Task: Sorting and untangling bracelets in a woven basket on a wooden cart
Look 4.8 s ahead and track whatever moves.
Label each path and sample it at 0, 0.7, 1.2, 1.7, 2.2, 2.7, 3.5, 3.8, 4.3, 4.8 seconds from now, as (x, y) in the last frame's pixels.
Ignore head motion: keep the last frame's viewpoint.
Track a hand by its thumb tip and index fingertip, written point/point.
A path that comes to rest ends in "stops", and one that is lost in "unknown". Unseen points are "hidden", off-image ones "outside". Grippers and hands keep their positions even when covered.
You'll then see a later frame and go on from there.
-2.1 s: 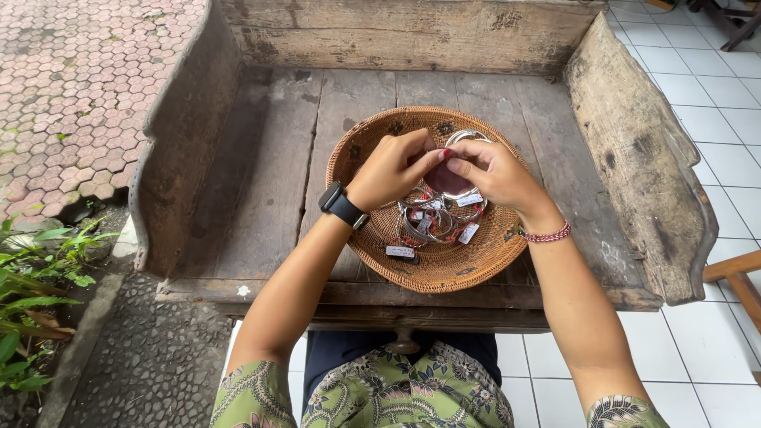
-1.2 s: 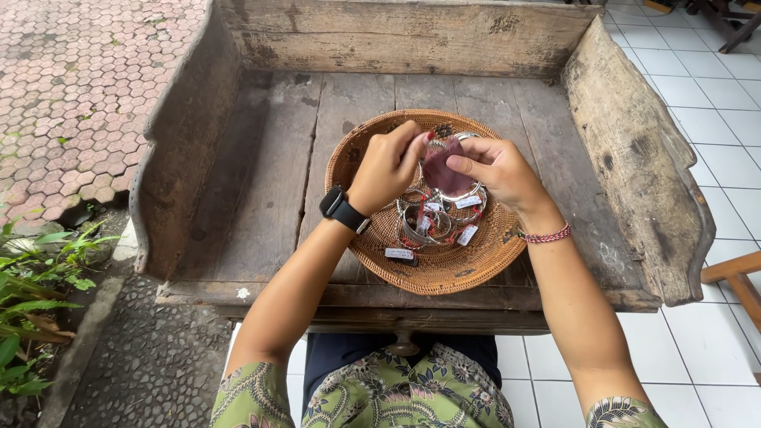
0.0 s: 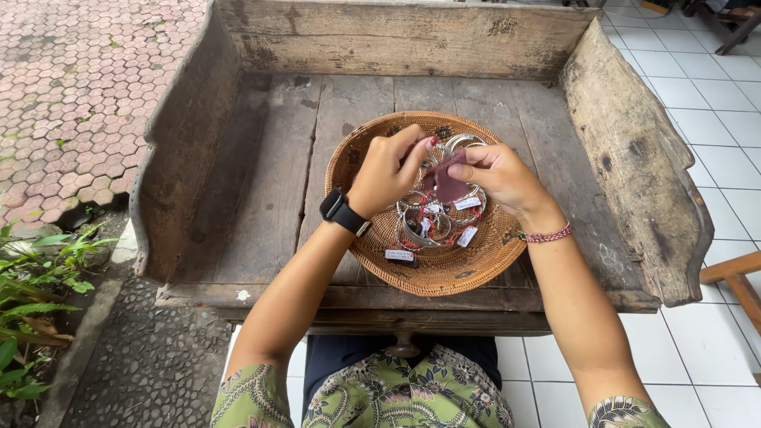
maroon polishing cloth: (449, 181) (441, 186) (447, 179) (454, 183) (459, 153) (461, 142) (459, 167) (455, 182) (451, 158) (458, 163)
braided silver cuff bracelet: (436, 155) (423, 168) (438, 154) (446, 161) (438, 137) (442, 132) (443, 147) (441, 160) (429, 131) (441, 155)
left hand: (430, 140)/(426, 152) (418, 131)/(419, 146) (434, 147)/(428, 162) (442, 159)/(433, 177) (437, 151)/(433, 144) (421, 138)/(432, 132) (420, 145)/(433, 143) (426, 158)/(438, 161) (410, 132)/(423, 136) (441, 161)/(441, 156)
right hand: (442, 172)/(435, 168) (433, 182)/(429, 178) (441, 172)/(436, 171) (440, 172)/(438, 174) (454, 145)/(446, 143) (457, 138)/(456, 131) (458, 143)/(458, 160) (441, 168)/(442, 160) (446, 156)/(445, 146) (459, 146)/(457, 160)

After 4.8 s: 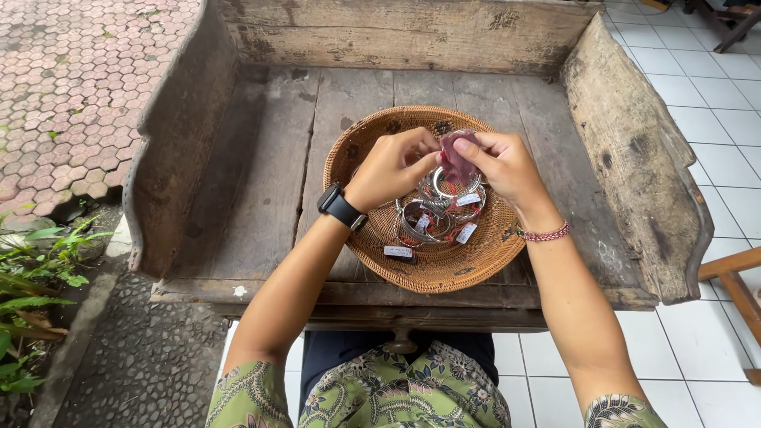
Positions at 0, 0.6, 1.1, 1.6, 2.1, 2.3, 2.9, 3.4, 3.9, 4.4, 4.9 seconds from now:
maroon polishing cloth: (458, 158) (451, 161) (454, 160) (449, 155) (452, 155) (453, 149) (457, 158) (457, 166) (445, 156) (448, 163) (452, 172)
braided silver cuff bracelet: (440, 150) (437, 145) (439, 154) (435, 125) (434, 123) (434, 125) (439, 133) (441, 151) (435, 131) (437, 142) (439, 153)
left hand: (440, 156)/(441, 151) (434, 150)/(437, 154) (436, 162)/(441, 172) (419, 131)/(425, 134) (418, 129)/(423, 139) (418, 130)/(424, 138) (427, 138)/(432, 146) (433, 155)/(438, 166) (419, 133)/(427, 140) (424, 139)/(430, 145) (429, 155)/(437, 164)
right hand: (459, 140)/(456, 155) (445, 146)/(450, 164) (444, 141)/(446, 160) (448, 149)/(453, 130) (452, 136)/(449, 135) (458, 139)/(457, 140) (457, 137)/(454, 142) (455, 139)/(451, 144) (452, 144)/(446, 132) (450, 143)/(446, 138) (447, 149)/(443, 152)

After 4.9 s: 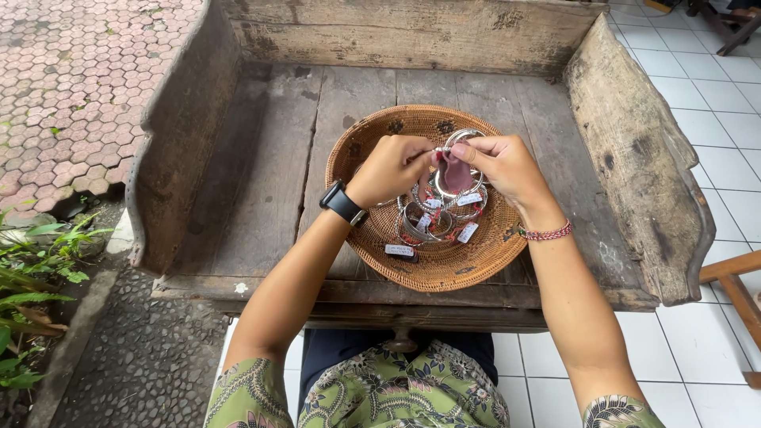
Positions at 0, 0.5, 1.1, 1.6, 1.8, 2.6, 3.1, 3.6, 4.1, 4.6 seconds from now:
maroon polishing cloth: (455, 171) (456, 170) (458, 169) (460, 168) (463, 177) (468, 145) (469, 161) (464, 168) (456, 181) (455, 182)
braided silver cuff bracelet: (442, 152) (442, 151) (441, 149) (441, 149) (446, 174) (443, 148) (441, 163) (439, 166) (437, 177) (436, 178)
left hand: (432, 154)/(440, 163) (432, 154)/(437, 164) (429, 147)/(435, 156) (430, 146)/(439, 152) (443, 166)/(452, 172) (425, 138)/(430, 148) (431, 147)/(434, 157) (438, 168)/(439, 167) (427, 181)/(434, 181) (423, 182)/(422, 182)
right hand: (451, 148)/(447, 150) (448, 147)/(444, 148) (452, 144)/(449, 147) (452, 144)/(450, 149) (449, 150)/(451, 160) (482, 122)/(461, 126) (465, 139)/(458, 137) (455, 149)/(452, 146) (446, 171)/(439, 164) (446, 173)/(440, 166)

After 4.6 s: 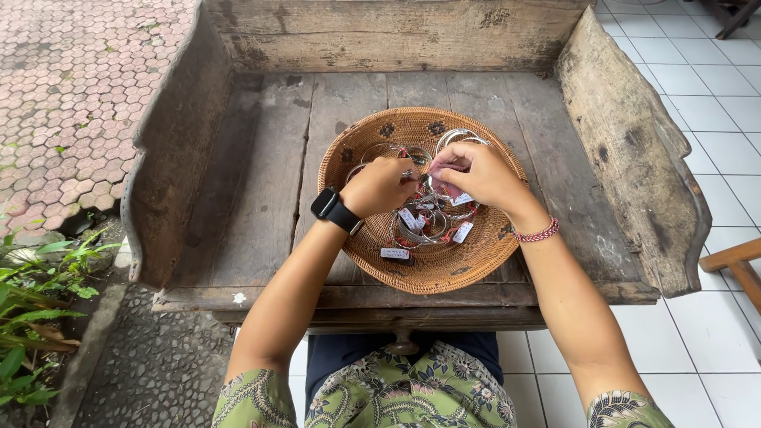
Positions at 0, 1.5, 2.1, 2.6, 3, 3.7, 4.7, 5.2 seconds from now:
maroon polishing cloth: (446, 183) (450, 144) (436, 147) (442, 164) (440, 165) (435, 167) (435, 163) (431, 161)
braided silver cuff bracelet: (427, 180) (432, 145) (421, 144) (428, 158) (428, 157) (425, 156) (425, 152) (421, 141)
left hand: (415, 184)/(414, 184) (406, 133)/(413, 137) (404, 131)/(414, 134) (415, 149)/(427, 152) (416, 155)/(427, 155) (430, 152)/(427, 157) (419, 143)/(423, 157) (408, 129)/(418, 151)
right hand: (437, 175)/(430, 168) (456, 127)/(443, 132) (445, 147)/(443, 128) (431, 150)/(434, 157) (428, 155)/(431, 162) (429, 161)/(424, 157) (434, 159)/(429, 151) (434, 155)/(431, 145)

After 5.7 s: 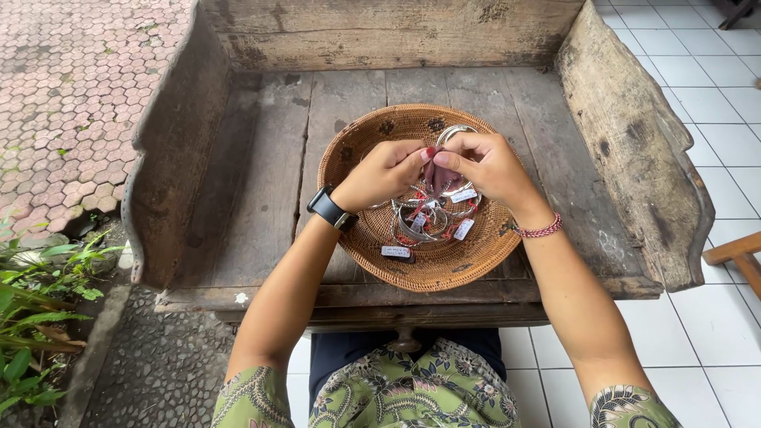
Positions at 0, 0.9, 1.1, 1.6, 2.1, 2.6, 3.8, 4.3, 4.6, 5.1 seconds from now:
maroon polishing cloth: (440, 174) (458, 204) (461, 214) (464, 202) (450, 197) (451, 196) (448, 186) (444, 183) (444, 179) (447, 184)
braided silver cuff bracelet: (430, 166) (440, 185) (442, 197) (442, 187) (434, 187) (435, 182) (432, 172) (431, 170) (432, 163) (435, 171)
left hand: (429, 153)/(421, 179) (422, 182)/(427, 200) (431, 197)/(434, 215) (427, 188)/(435, 205) (433, 185)/(436, 200) (436, 192)/(439, 207) (435, 168)/(435, 189) (432, 169)/(431, 189) (427, 163)/(432, 185) (434, 175)/(437, 191)
right hand: (431, 161)/(432, 165) (454, 186)/(451, 195) (455, 203)/(456, 212) (454, 183)/(452, 196) (439, 183)/(439, 196) (443, 184)/(446, 197) (436, 155)/(436, 177) (434, 159)/(433, 172) (439, 163)/(428, 165) (440, 171)/(433, 171)

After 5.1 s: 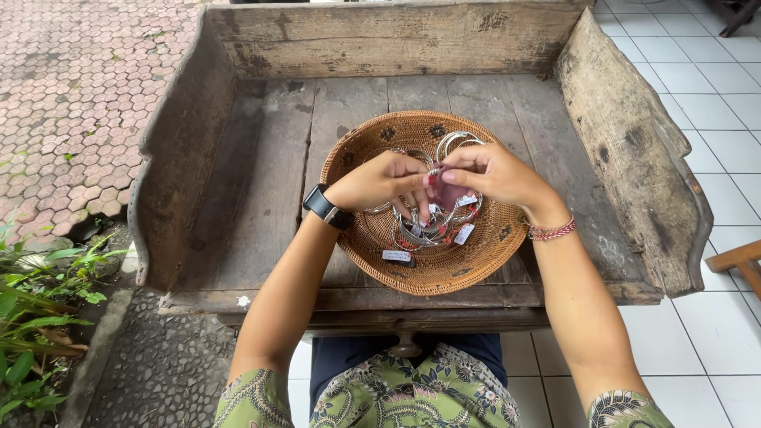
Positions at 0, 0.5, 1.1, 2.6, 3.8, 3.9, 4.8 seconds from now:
maroon polishing cloth: (447, 190) (448, 180) (448, 176) (466, 137) (454, 163) (451, 169) (449, 188)
braided silver cuff bracelet: (435, 177) (441, 172) (443, 169) (437, 155) (436, 153) (433, 152) (431, 173)
left hand: (435, 181)/(438, 197) (432, 171)/(439, 186) (432, 166)/(437, 180) (426, 151)/(433, 165) (426, 157)/(434, 174) (424, 154)/(430, 172) (424, 158)/(420, 182)
right hand: (440, 177)/(433, 177) (450, 172)/(437, 163) (446, 158)/(436, 155) (485, 119)/(475, 117) (444, 154)/(443, 144) (444, 157)/(442, 149) (445, 164)/(437, 170)

